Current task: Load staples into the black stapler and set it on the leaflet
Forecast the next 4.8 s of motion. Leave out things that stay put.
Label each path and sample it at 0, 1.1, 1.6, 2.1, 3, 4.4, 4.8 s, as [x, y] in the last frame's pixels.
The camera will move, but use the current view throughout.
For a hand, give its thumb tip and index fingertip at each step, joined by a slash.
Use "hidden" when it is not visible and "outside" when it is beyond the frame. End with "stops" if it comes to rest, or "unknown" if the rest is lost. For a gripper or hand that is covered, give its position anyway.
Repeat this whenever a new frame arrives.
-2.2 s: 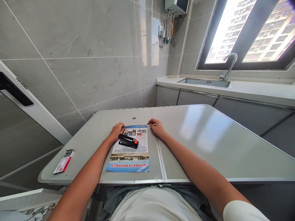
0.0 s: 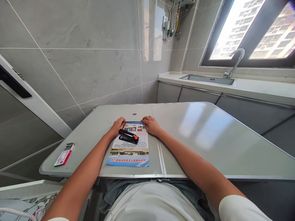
black stapler with orange button: [129, 136] [129, 136] [129, 136] [129, 136] [129, 136] [129, 136] [153, 135]
blue and white printed leaflet: [130, 144] [130, 145] [130, 145] [130, 144] [139, 143] [157, 144] [159, 143]
left hand: [125, 123]/[125, 123] [125, 125]/[126, 125] [124, 124]/[125, 124] [123, 123]/[124, 125] [132, 121]/[132, 123] [144, 132]/[147, 133] [144, 140]/[144, 135]
right hand: [145, 124]/[140, 122] [149, 124]/[146, 123] [152, 127]/[150, 128] [148, 147]/[147, 146] [160, 156]/[154, 155] [177, 147]/[174, 148] [157, 140]/[155, 136]

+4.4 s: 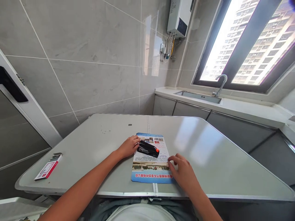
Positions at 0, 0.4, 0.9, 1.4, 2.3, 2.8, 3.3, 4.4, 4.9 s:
black stapler with orange button: [148, 149] [148, 147] [150, 146] [151, 146] [152, 146] [151, 146] [151, 145] [149, 145] [154, 140]
left hand: [138, 144]/[142, 145] [138, 152]/[139, 147] [140, 153]/[139, 148] [143, 150]/[143, 145] [143, 150]/[143, 146] [142, 150]/[142, 146] [143, 150]/[142, 146] [141, 145]/[144, 142] [139, 140]/[140, 139]
right hand: [170, 161]/[168, 162] [151, 153]/[150, 148] [154, 148]/[152, 145] [163, 140]/[165, 147] [162, 143]/[171, 147] [163, 143]/[171, 145] [151, 151]/[152, 144] [154, 149]/[146, 149] [159, 142]/[155, 138]

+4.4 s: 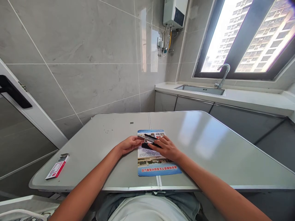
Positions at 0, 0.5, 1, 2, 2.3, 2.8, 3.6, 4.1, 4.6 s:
black stapler with orange button: [151, 142] [155, 136] [155, 144] [152, 144] [153, 145] [153, 144] [158, 145] stops
short strip of silver staples: hidden hidden [137, 135] hidden hidden hidden [171, 123] [167, 124] [167, 123]
left hand: [143, 142]/[146, 139] [141, 137]/[142, 136] [138, 134]/[139, 136] [145, 148]/[141, 157] [147, 152]/[143, 160] [148, 151]/[145, 158] [133, 126]/[133, 129] [133, 126]/[136, 125] [137, 128]/[137, 128]
right hand: [156, 146]/[148, 145] [160, 138]/[156, 135] [157, 147]/[155, 142] [152, 150]/[146, 145] [151, 154]/[147, 150] [150, 153]/[146, 150] [171, 123]/[172, 125] [167, 124]/[168, 123] [162, 139]/[163, 139]

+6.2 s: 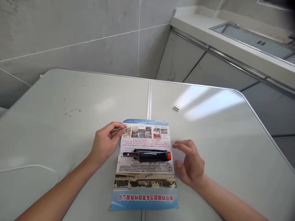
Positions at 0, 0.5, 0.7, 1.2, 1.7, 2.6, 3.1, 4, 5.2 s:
black stapler with orange button: [153, 156] [154, 157] [152, 157] [154, 157] [155, 158] [155, 158] [161, 158] [157, 168] [191, 136]
short strip of silver staples: hidden [124, 135] [124, 151] [123, 162] hidden hidden hidden hidden hidden
left hand: [125, 131]/[125, 130] [127, 136]/[115, 138] [130, 151]/[117, 148] [133, 162]/[125, 162] [134, 161]/[133, 159] [132, 161]/[139, 162] [130, 159]/[138, 159] [130, 160]/[133, 167] [141, 160]/[148, 145]
right hand: [177, 161]/[173, 148] [158, 168]/[154, 148] [155, 162]/[151, 152] [156, 161]/[153, 154] [156, 160]/[153, 153] [156, 161]/[153, 154] [165, 162]/[162, 154] [163, 172]/[156, 162] [189, 140]/[188, 133]

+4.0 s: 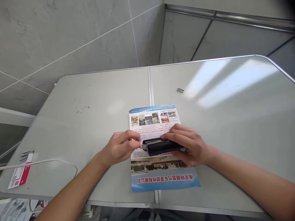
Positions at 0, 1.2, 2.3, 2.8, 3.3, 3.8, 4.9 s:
black stapler with orange button: [163, 146] [199, 112] [194, 126] [193, 128] [188, 127] [185, 126] [179, 127]
blue and white printed leaflet: [159, 147] [158, 148] [156, 149] [155, 151] [155, 153] stops
left hand: [136, 143]/[140, 148] [149, 144]/[154, 128] [146, 146]/[155, 132] [145, 146]/[154, 134] [145, 147]/[155, 135] [147, 149]/[155, 137] [149, 151]/[156, 137]
right hand: [171, 150]/[162, 140] [198, 117]/[196, 112] [196, 131]/[183, 124] [186, 133]/[181, 127] [183, 128]/[179, 124] [180, 128]/[173, 124] [183, 128]/[178, 129]

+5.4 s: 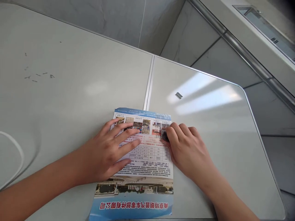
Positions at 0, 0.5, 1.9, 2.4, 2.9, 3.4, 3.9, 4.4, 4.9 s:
black stapler with orange button: [167, 135] [181, 137] [142, 143] [174, 141] [179, 145] stops
blue and white printed leaflet: [138, 159] [138, 160] [138, 159] [169, 156] stops
short strip of silver staples: [179, 96] [179, 96] [179, 96] [179, 96] [179, 96] [178, 95] [124, 72] [79, 64] [80, 66]
left hand: [130, 158]/[143, 144] [129, 156]/[142, 143] [107, 112]/[109, 114] [106, 112]/[95, 121] [82, 78]/[67, 88] [78, 81]/[70, 90] [42, 62]/[59, 87] [106, 124]/[88, 114] [146, 114]/[151, 110]
right hand: [170, 137]/[167, 140] [169, 138]/[165, 141] [146, 153]/[148, 150] [180, 158]/[183, 152] [204, 132]/[199, 139] [182, 100]/[181, 96] [130, 75]/[129, 73] [84, 66]/[90, 67] [209, 154]/[210, 163]

